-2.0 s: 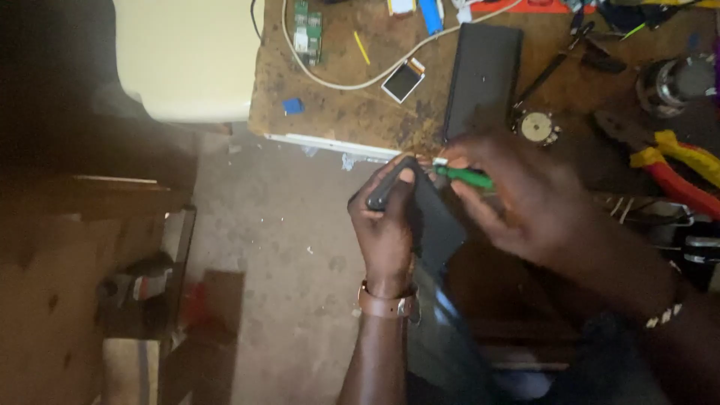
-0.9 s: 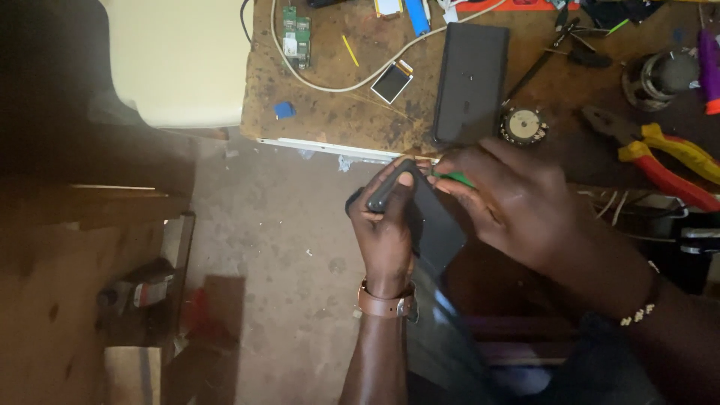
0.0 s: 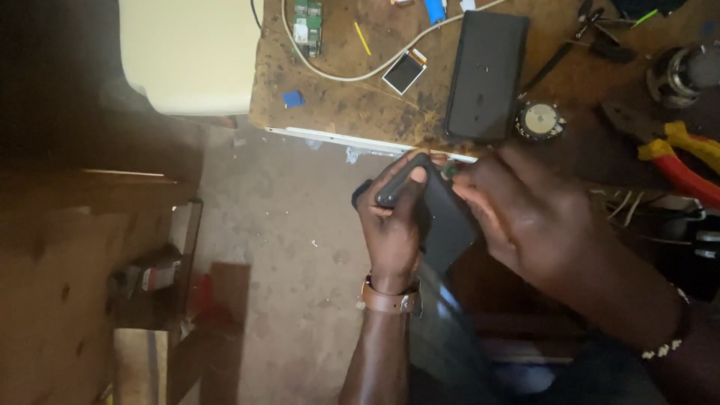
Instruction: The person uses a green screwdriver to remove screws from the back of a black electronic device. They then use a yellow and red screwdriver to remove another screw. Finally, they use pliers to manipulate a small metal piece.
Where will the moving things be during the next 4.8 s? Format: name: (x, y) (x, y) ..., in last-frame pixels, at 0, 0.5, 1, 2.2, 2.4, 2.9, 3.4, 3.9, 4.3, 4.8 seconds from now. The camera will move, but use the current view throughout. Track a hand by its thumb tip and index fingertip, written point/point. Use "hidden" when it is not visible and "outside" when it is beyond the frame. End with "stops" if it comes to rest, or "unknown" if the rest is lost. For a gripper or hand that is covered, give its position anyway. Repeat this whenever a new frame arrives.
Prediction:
dark grey handheld electronic device: (436, 213) (436, 223) (418, 232) (353, 168) (358, 164) (365, 162) (365, 162) (369, 162) (371, 163) (405, 169)
green screwdriver: (457, 174) (524, 167) (492, 269) (590, 71) (586, 57) (560, 53) (559, 60) (573, 65) (567, 67) (552, 101)
left hand: (421, 169)/(424, 152) (416, 179)/(431, 157) (382, 203)/(399, 186) (350, 195)/(371, 134) (356, 189)/(365, 125) (365, 188)/(375, 126) (366, 190)/(381, 128) (369, 189)/(388, 131) (370, 185)/(387, 127) (407, 201)/(441, 129)
right hand: (461, 192)/(464, 190) (517, 194)/(501, 173) (461, 283)/(503, 269) (568, 77)/(574, 53) (580, 54)/(574, 45) (548, 53)/(539, 45) (550, 60)/(549, 57) (578, 60)/(569, 57) (582, 49)/(564, 62) (573, 78)/(552, 98)

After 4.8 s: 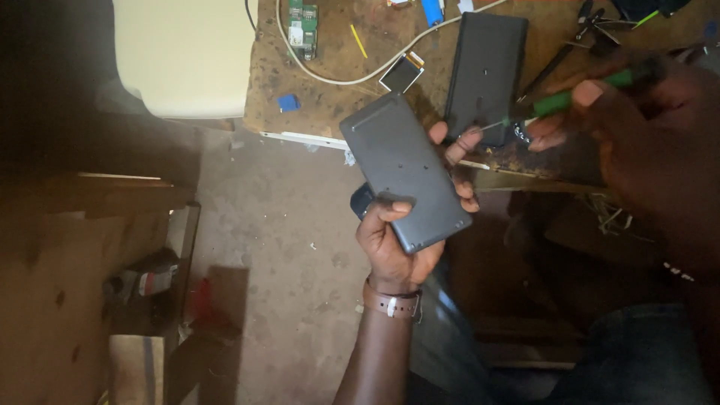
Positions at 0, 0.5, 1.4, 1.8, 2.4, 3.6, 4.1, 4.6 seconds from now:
dark grey handheld electronic device: (405, 172) (401, 172) (402, 171) (391, 170) (387, 169) stops
green screwdriver: (556, 102) (548, 112) (543, 116) (519, 224) (496, 239) (490, 249) (489, 263) (463, 253)
left hand: (407, 205)/(442, 131) (403, 211)/(450, 133) (408, 209)/(447, 131) (377, 191)/(432, 127) (375, 191)/(434, 127) (379, 192)/(429, 126) (383, 194)/(423, 127) (381, 193)/(420, 130)
right hand: (579, 78)/(556, 99) (568, 89)/(545, 99) (569, 103)/(545, 104) (535, 224)/(506, 216) (509, 251)/(475, 230) (499, 265)/(462, 241) (483, 287)/(476, 248) (482, 276)/(451, 233)

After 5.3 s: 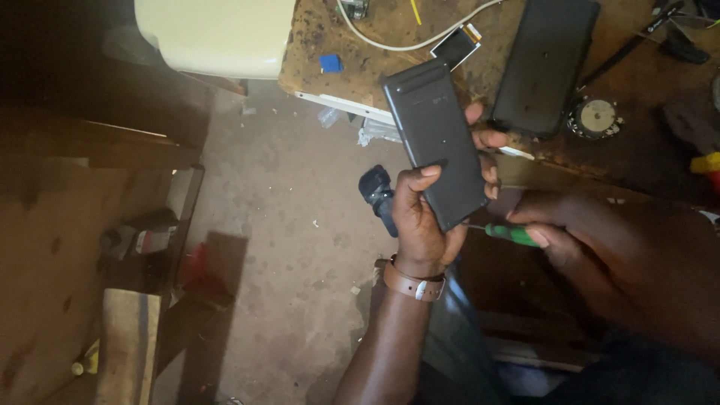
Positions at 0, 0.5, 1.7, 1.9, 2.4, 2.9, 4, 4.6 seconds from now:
dark grey handheld electronic device: (435, 143) (434, 143) (414, 141) (417, 142) (419, 142) (418, 139) (429, 144) (427, 145)
green screwdriver: (518, 234) (497, 237) (523, 238) (518, 231) (525, 229) (528, 228) (532, 227) (526, 227)
left hand: (435, 166)/(477, 109) (431, 165)/(473, 109) (434, 196)/(455, 110) (431, 192)/(458, 107) (430, 194)/(460, 109) (429, 188)/(459, 108) (439, 189)/(468, 111) (438, 189)/(465, 115)
right hand: (543, 238)/(511, 207) (536, 269)/(511, 250) (514, 259)/(498, 215) (503, 258)/(493, 217) (505, 245)/(511, 212) (502, 243)/(497, 209) (494, 244)/(493, 187) (494, 246)/(495, 201)

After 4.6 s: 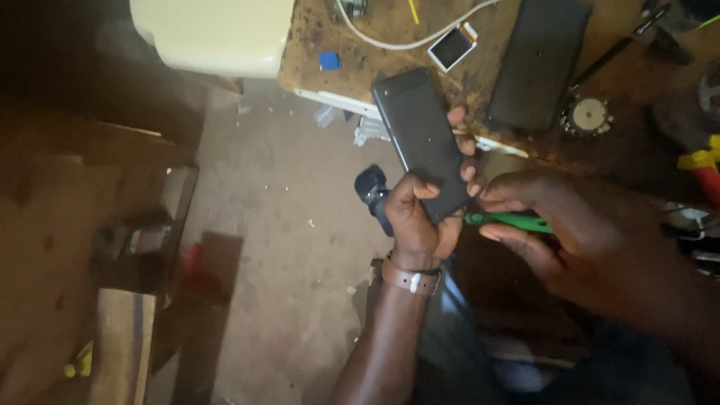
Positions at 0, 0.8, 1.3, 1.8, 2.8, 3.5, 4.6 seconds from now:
dark grey handheld electronic device: (422, 143) (443, 148) (433, 146) (486, 153) (444, 176) (464, 193) (476, 193)
green screwdriver: (518, 222) (532, 219) (521, 219) (679, 101) (530, 182) (646, 64) (621, 71)
left hand: (433, 186)/(459, 115) (451, 188)/(477, 121) (444, 188)/(469, 119) (468, 208)/(544, 134) (386, 154)/(349, 85) (399, 140)/(451, 93) (419, 138)/(471, 103)
right hand: (488, 241)/(488, 197) (486, 240)/(489, 178) (495, 235)/(497, 208) (671, 132)/(690, 30) (501, 210)/(504, 224) (653, 58)/(638, 57) (625, 65)/(606, 69)

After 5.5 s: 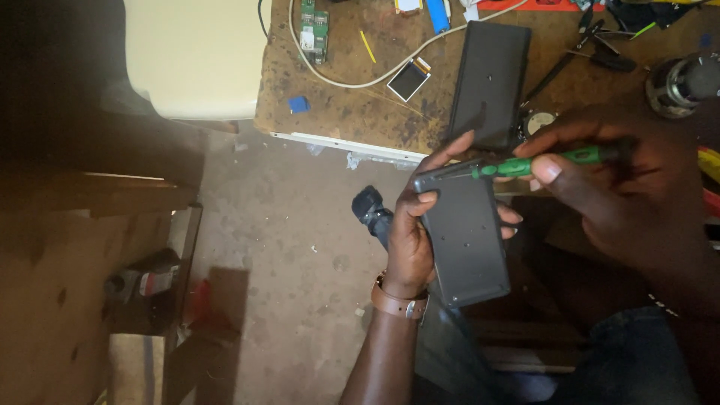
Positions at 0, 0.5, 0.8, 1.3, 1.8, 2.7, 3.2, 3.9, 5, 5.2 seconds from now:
green screwdriver: (526, 164) (519, 166) (518, 167) (512, 205) (501, 197) (502, 204) (503, 198) (519, 186) (512, 191) (514, 194)
left hand: (435, 191)/(470, 133) (437, 193)/(476, 144) (437, 192)/(476, 144) (439, 181)/(460, 145) (436, 178)/(451, 153) (438, 189)/(455, 153) (438, 185)/(452, 153) (451, 190)/(466, 156) (446, 199)/(462, 156) (452, 197)/(470, 159)
right hand: (539, 160)/(527, 153) (525, 158)/(517, 156) (524, 162)/(518, 157) (487, 220)/(471, 201) (479, 209)/(473, 162) (481, 218)/(472, 180) (482, 212)/(472, 172) (494, 192)/(515, 163) (484, 208)/(484, 175) (485, 218)/(488, 156)

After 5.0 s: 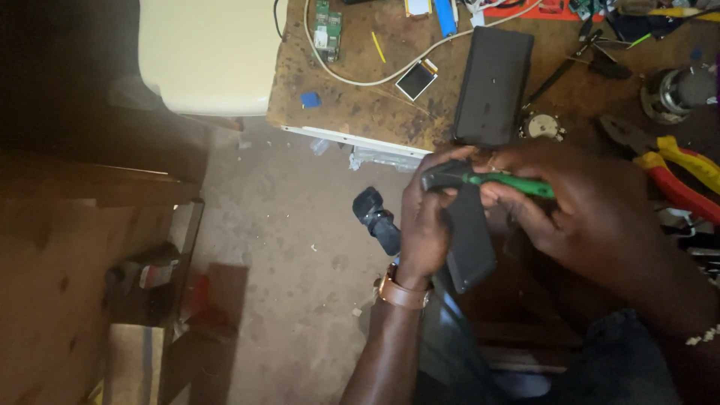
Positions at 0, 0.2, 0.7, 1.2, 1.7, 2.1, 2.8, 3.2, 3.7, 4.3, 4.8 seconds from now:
dark grey handheld electronic device: (467, 226) (468, 228) (475, 229) (475, 232) (499, 244) (502, 244) (489, 238) (483, 236) (483, 237) (490, 240) (482, 238)
green screwdriver: (515, 183) (518, 185) (529, 184) (527, 184) (545, 186) (558, 222) (519, 221) (520, 215) (527, 212) (544, 204) (522, 206)
left hand: (452, 191)/(468, 152) (458, 189)/(476, 154) (467, 193)/(482, 156) (463, 199)/(484, 159) (485, 199)/(507, 175) (491, 211)/(525, 172) (477, 207)/(500, 166) (471, 206)/(495, 167) (475, 209)/(497, 166) (482, 203)/(504, 172) (474, 207)/(494, 167)
right hand: (488, 199)/(489, 168) (489, 209)/(494, 149) (496, 208)/(506, 146) (494, 212)/(503, 132) (499, 186)/(499, 133) (549, 237)/(539, 199) (536, 239)/(508, 210) (528, 236)/(510, 205) (513, 232)/(507, 184) (519, 198)/(515, 166) (507, 215)/(504, 193)

